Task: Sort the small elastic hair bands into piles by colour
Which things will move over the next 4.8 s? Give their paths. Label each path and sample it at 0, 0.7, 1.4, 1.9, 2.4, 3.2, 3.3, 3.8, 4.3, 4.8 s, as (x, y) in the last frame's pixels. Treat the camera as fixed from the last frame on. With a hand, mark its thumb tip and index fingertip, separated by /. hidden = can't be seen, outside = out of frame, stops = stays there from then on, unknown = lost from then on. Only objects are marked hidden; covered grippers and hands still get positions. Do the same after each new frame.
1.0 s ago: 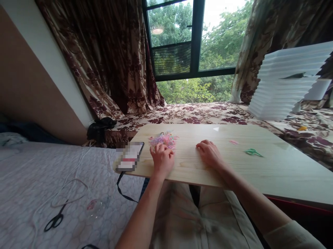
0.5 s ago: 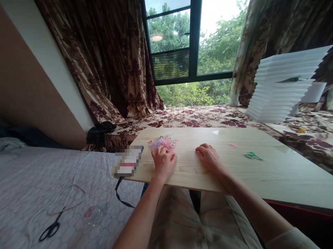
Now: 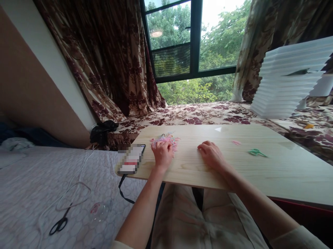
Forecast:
small pink elastic hair band: hidden hidden hidden hidden hidden hidden (184, 148) (191, 151) (195, 150) (201, 148)
left hand: (170, 145)/(172, 147) (170, 146)/(173, 146) (170, 152)/(171, 154) (171, 153)/(170, 156) (168, 152)/(168, 155) (176, 148)/(178, 150) (182, 148)/(184, 151) (187, 150)/(190, 150) (186, 150)/(190, 147) (183, 149)/(186, 147)
right hand: (200, 148)/(197, 149) (200, 148)/(197, 149) (200, 148)/(196, 149) (200, 148)/(196, 149) (200, 148)/(197, 149) (201, 148)/(196, 147) (198, 149)/(195, 148) (193, 153)/(192, 150) (196, 149)/(194, 152) (204, 146)/(202, 149)

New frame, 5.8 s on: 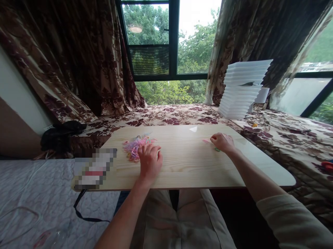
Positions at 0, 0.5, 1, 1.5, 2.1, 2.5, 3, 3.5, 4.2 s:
left hand: (159, 151)/(161, 149) (159, 151)/(161, 149) (159, 150)/(161, 149) (140, 151)/(143, 151) (149, 158)/(154, 154) (149, 157)/(152, 157) (150, 155)/(151, 158) (164, 155)/(166, 157) (163, 154)/(166, 154)
right hand: (212, 138)/(211, 140) (207, 138)/(208, 138) (201, 137)/(201, 139) (175, 150)/(173, 151) (176, 150)/(173, 151) (176, 150)/(173, 151) (176, 150)/(173, 151) (173, 154)/(168, 150) (171, 153)/(169, 155)

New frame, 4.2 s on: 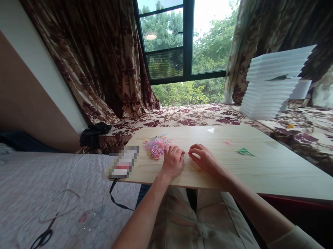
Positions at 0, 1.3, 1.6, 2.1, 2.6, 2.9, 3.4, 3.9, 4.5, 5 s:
small pink elastic hair band: (187, 154) (236, 142) (230, 142) (227, 143) hidden hidden hidden hidden hidden hidden
left hand: (182, 154)/(185, 155) (180, 155)/(181, 155) (180, 155)/(182, 155) (180, 155)/(182, 155) (180, 155)/(182, 154) (175, 153)/(178, 152) (155, 154)/(158, 154) (158, 155)/(159, 155) (162, 150)/(164, 150) (170, 153)/(170, 154)
right hand: (190, 153)/(187, 155) (238, 141)/(235, 143) (233, 140)/(230, 143) (227, 141)/(229, 142) (235, 135)/(234, 137) (206, 146)/(202, 148) (192, 151)/(189, 153) stops

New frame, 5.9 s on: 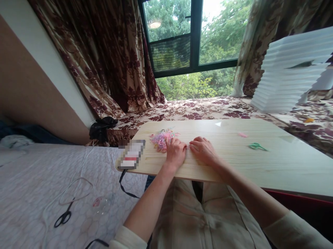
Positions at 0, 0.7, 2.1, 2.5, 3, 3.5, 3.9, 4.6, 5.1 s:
small pink elastic hair band: (189, 145) (191, 146) (193, 144) (251, 136) (248, 136) hidden hidden hidden hidden
left hand: (186, 146)/(187, 148) (184, 146)/(187, 142) (186, 144)/(187, 147) (184, 144)/(186, 145) (184, 144)/(185, 146) (180, 144)/(183, 145) (179, 145)/(182, 145) (178, 146)/(184, 146) (181, 146)/(186, 144)
right hand: (191, 146)/(189, 145) (193, 144)/(191, 148) (195, 143)/(193, 146) (252, 134)/(249, 135) (252, 135)/(249, 136) (240, 134)/(236, 135) (196, 144)/(192, 145) (195, 147)/(189, 148) (198, 147)/(189, 146)

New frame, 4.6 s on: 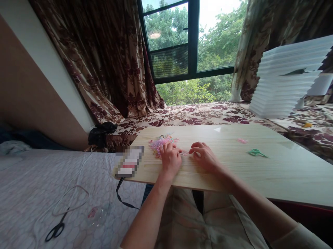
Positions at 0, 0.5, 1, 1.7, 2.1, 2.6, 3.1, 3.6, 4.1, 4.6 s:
small pink elastic hair band: (186, 154) (188, 152) (189, 151) (190, 153) (195, 150) (251, 138) (252, 136) (245, 142) hidden hidden
left hand: (177, 152)/(183, 152) (180, 153)/(185, 151) (178, 152)/(183, 151) (178, 151)/(182, 150) (178, 151)/(182, 151) (178, 151)/(182, 151) (178, 151)/(182, 151) (179, 151)/(183, 151) (177, 151)/(181, 151) (172, 150)/(177, 148)
right hand: (194, 153)/(188, 154) (197, 153)/(188, 153) (192, 152)/(189, 152) (192, 153)/(191, 154) (198, 148)/(196, 151) (250, 137)/(249, 139) (253, 135)/(250, 138) (243, 143)/(246, 142) (240, 135)/(237, 136) (194, 151)/(188, 151)

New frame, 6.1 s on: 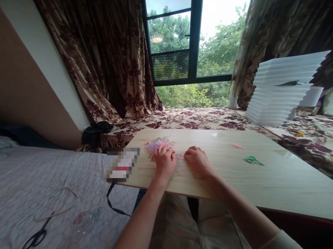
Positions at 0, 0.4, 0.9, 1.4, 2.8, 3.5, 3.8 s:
small pink elastic hair band: (183, 156) (185, 157) (185, 156) (185, 156) (250, 147) (236, 143) (238, 146)
right hand: (186, 155)/(184, 156) (188, 155)/(186, 158) (189, 155)/(186, 156) (188, 156)/(186, 158) (251, 145)/(249, 147) (240, 144)/(232, 143) (241, 146)/(234, 147)

